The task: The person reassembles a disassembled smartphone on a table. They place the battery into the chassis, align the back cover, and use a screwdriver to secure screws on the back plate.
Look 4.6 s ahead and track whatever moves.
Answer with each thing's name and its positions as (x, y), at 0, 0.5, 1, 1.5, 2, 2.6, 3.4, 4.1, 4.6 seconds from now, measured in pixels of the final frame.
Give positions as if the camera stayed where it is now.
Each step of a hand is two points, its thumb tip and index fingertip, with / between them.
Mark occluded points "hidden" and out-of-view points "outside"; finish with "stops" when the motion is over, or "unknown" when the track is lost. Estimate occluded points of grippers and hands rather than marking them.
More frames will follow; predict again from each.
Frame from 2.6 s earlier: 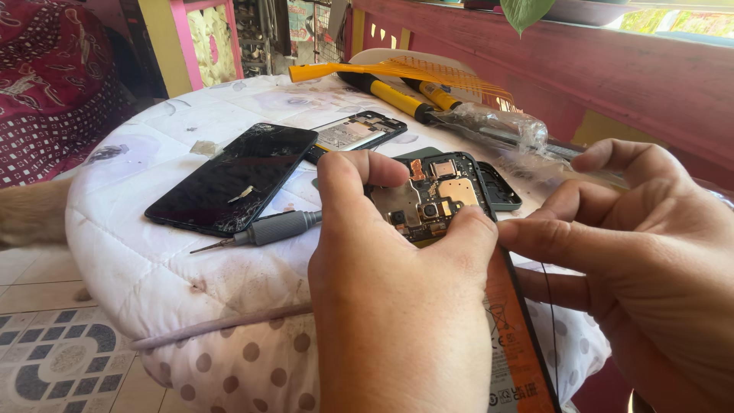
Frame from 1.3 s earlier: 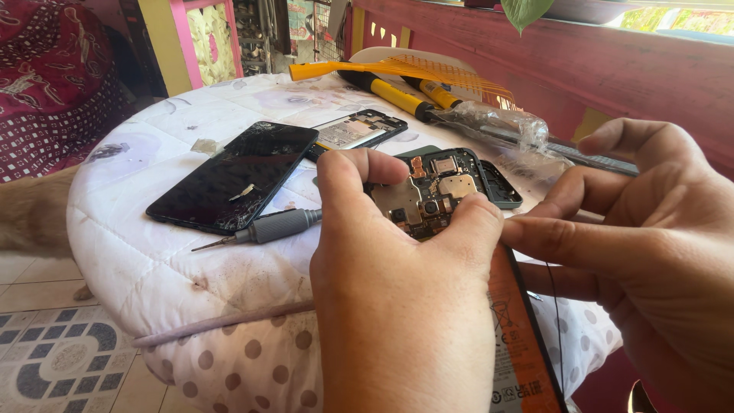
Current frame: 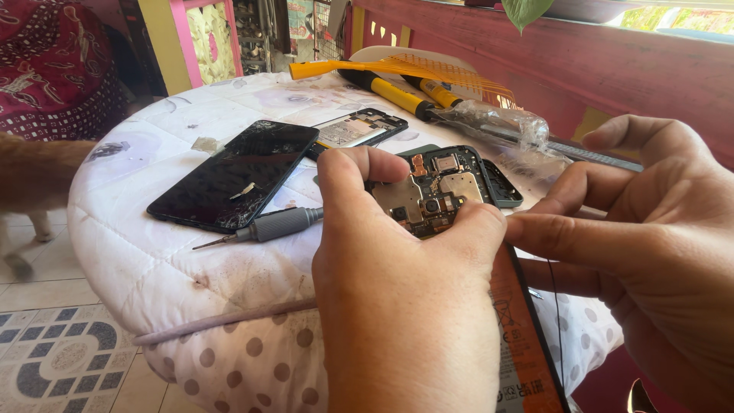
open phone chassis with white and orange battery: (495, 287) (498, 287) (495, 285) (486, 286) (485, 287) (496, 289) (490, 225) (492, 232) (502, 235)
left hand: (489, 191)/(400, 173) (493, 186)/(397, 172) (490, 187)/(393, 171) (480, 185)/(398, 174) (478, 194)/(390, 181) (486, 198)/(394, 174) (504, 165)/(453, 142) (506, 170)/(458, 145) (509, 171)/(456, 144)
right hand: (531, 211)/(597, 145) (529, 213)/(594, 144) (522, 214)/(587, 147) (528, 216)/(597, 156) (520, 223)/(585, 158) (518, 215)/(475, 229) (580, 193)/(511, 216) (586, 190)/(514, 212) (587, 190)/(516, 216)

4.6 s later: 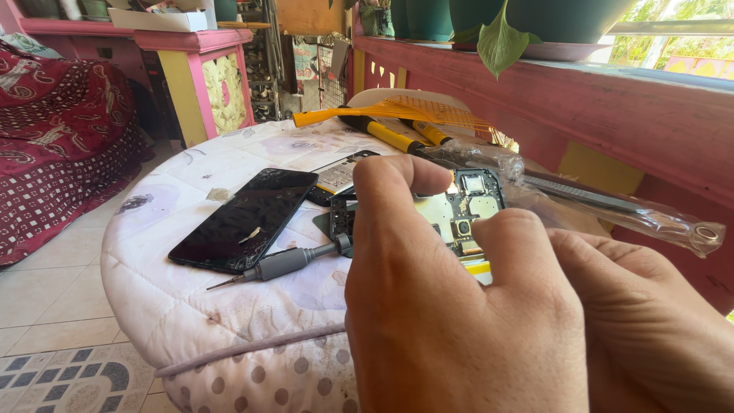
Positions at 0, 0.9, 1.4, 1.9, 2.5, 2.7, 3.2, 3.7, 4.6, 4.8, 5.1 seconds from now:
open phone chassis with white and orange battery: (475, 264) (468, 267) (497, 296) (493, 291) (486, 312) (497, 314) (489, 304) (445, 295) (445, 320) (452, 347) (460, 351)
left hand: (468, 213)/(425, 191) (471, 218)/(421, 194) (421, 215)/(418, 189) (421, 206)/(422, 182) (411, 223)/(410, 194) (413, 212)/(415, 179) (384, 191)/(389, 133) (323, 168)/(312, 95) (346, 194)/(326, 170) (389, 257)/(338, 209) (374, 280)/(338, 258)
right hand: (550, 221)/(494, 244) (539, 226)/(494, 242) (519, 224)/(485, 232) (529, 227)/(493, 224) (530, 251)/(510, 215) (552, 255)/(494, 210) (561, 290)/(485, 266) (534, 328)/(492, 309) outside/(484, 399) (531, 387)/(461, 346) (517, 373)/(478, 328)

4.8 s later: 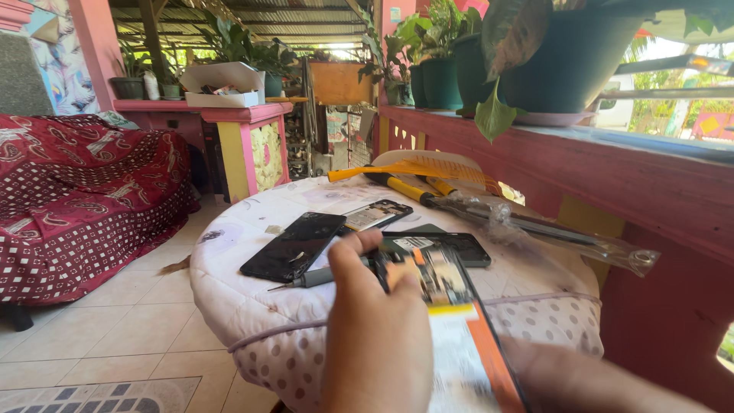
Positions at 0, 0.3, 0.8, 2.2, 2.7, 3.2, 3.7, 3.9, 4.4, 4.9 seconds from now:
open phone chassis with white and orange battery: (453, 338) (465, 355) (526, 321) (537, 323) (523, 322) (518, 317) (524, 313) stops
left hand: (404, 265)/(371, 234) (395, 289)/(369, 274) (485, 280)/(465, 287) (499, 324)/(492, 314) (483, 322)/(478, 314) (477, 320)/(468, 311) (484, 319)/(473, 308) (487, 319)/(475, 304) (481, 323)/(471, 314) (482, 320)/(474, 305)
right hand: (515, 374)/(466, 353) (515, 380)/(486, 348) (588, 279)/(511, 299) (608, 277)/(577, 289) (591, 275)/(559, 286) (581, 273)/(551, 282) (587, 266)/(561, 280) (585, 266)/(554, 280) (587, 276)/(553, 284) (583, 287)/(551, 286)

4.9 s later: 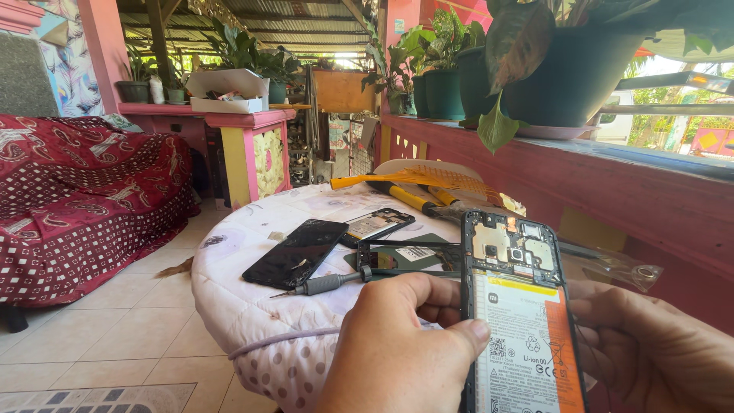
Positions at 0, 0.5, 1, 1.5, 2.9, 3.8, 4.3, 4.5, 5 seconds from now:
open phone chassis with white and orange battery: (521, 327) (526, 321) (528, 320) (529, 321) (532, 332) (544, 333) (527, 309) (515, 297) (477, 295)
left hand: (479, 330)/(471, 314) (486, 328)/(475, 318) (489, 329)/(475, 321) (486, 333)/(472, 325) (494, 344)/(482, 327) (501, 352)/(486, 328) (484, 316)/(473, 294) (477, 299)/(468, 278) (437, 278)/(437, 262)
right hand: (577, 298)/(546, 295) (588, 280)/(565, 289) (597, 277)/(573, 282) (596, 274)/(576, 284) (595, 287)/(576, 294) (611, 317)/(558, 309) (598, 318)/(543, 307) (586, 325)/(549, 319) (582, 354)/(522, 341)

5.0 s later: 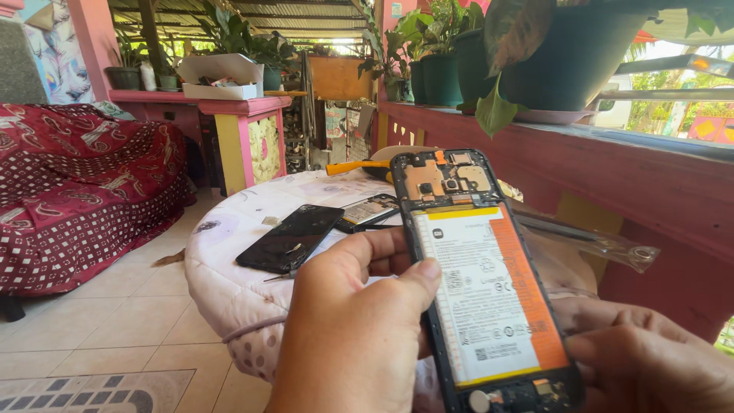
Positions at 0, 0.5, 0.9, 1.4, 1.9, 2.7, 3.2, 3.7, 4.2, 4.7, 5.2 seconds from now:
open phone chassis with white and orange battery: (476, 275) (463, 268) (488, 302) (519, 326) (512, 330) (449, 317) (468, 312) stops
black phone mid-frame with teal edges: (414, 238) (414, 238) (414, 238) (432, 240) (460, 206) (429, 244) (413, 244) (405, 233) (402, 242) (400, 241) (406, 243)
left hand: (435, 259)/(435, 243) (415, 257)/(418, 248) (463, 291)/(455, 277) (390, 247)/(390, 252) (389, 184)/(380, 197) (413, 238)/(414, 218) (391, 203)/(388, 187) (433, 249)/(422, 246) (414, 256)/(413, 258) (419, 238)/(426, 239) (430, 253)/(437, 262)
right hand: (580, 335)/(520, 322) (569, 385)/(505, 333) (529, 327)/(490, 312) (532, 333)/(508, 331) (534, 313)/(481, 312) (484, 336)/(501, 345) (484, 233)/(472, 221) (467, 239)/(461, 230) (461, 243)/(454, 235) stops

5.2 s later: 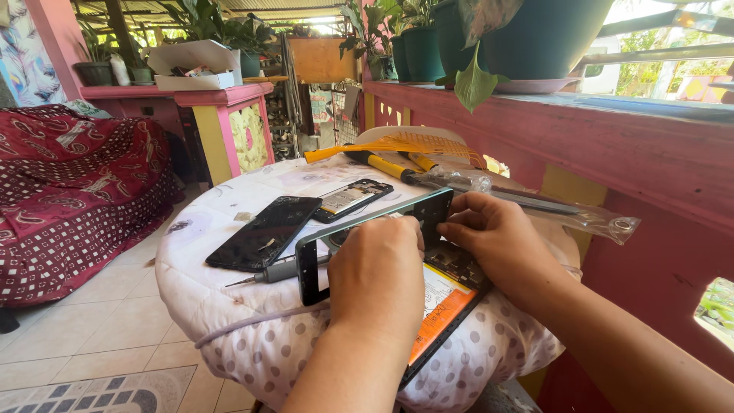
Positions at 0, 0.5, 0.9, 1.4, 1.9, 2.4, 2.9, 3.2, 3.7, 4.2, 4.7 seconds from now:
black phone mid-frame with teal edges: (376, 235) (384, 239) (379, 241) (387, 232) (399, 241) (397, 242) (396, 241) (391, 239) (395, 240) (397, 241) (400, 250)
left hand: (407, 243)/(415, 251) (414, 247)/(419, 255) (415, 244)/(413, 248) (421, 245)/(416, 245) (429, 253)/(434, 250) (418, 265)/(424, 275) (425, 282)/(428, 285) (421, 279)/(427, 284) (424, 279)/(425, 283) (426, 260)/(431, 250) (425, 260)/(431, 266)
right hand: (442, 228)/(439, 220) (447, 220)/(441, 215) (451, 216)/(442, 216) (461, 209)/(454, 212) (468, 214)/(456, 215) (469, 217)/(456, 216) (466, 217)/(456, 216) (468, 216)/(457, 214) (468, 212)/(459, 210) (465, 216)/(456, 214) (471, 218)/(459, 216)

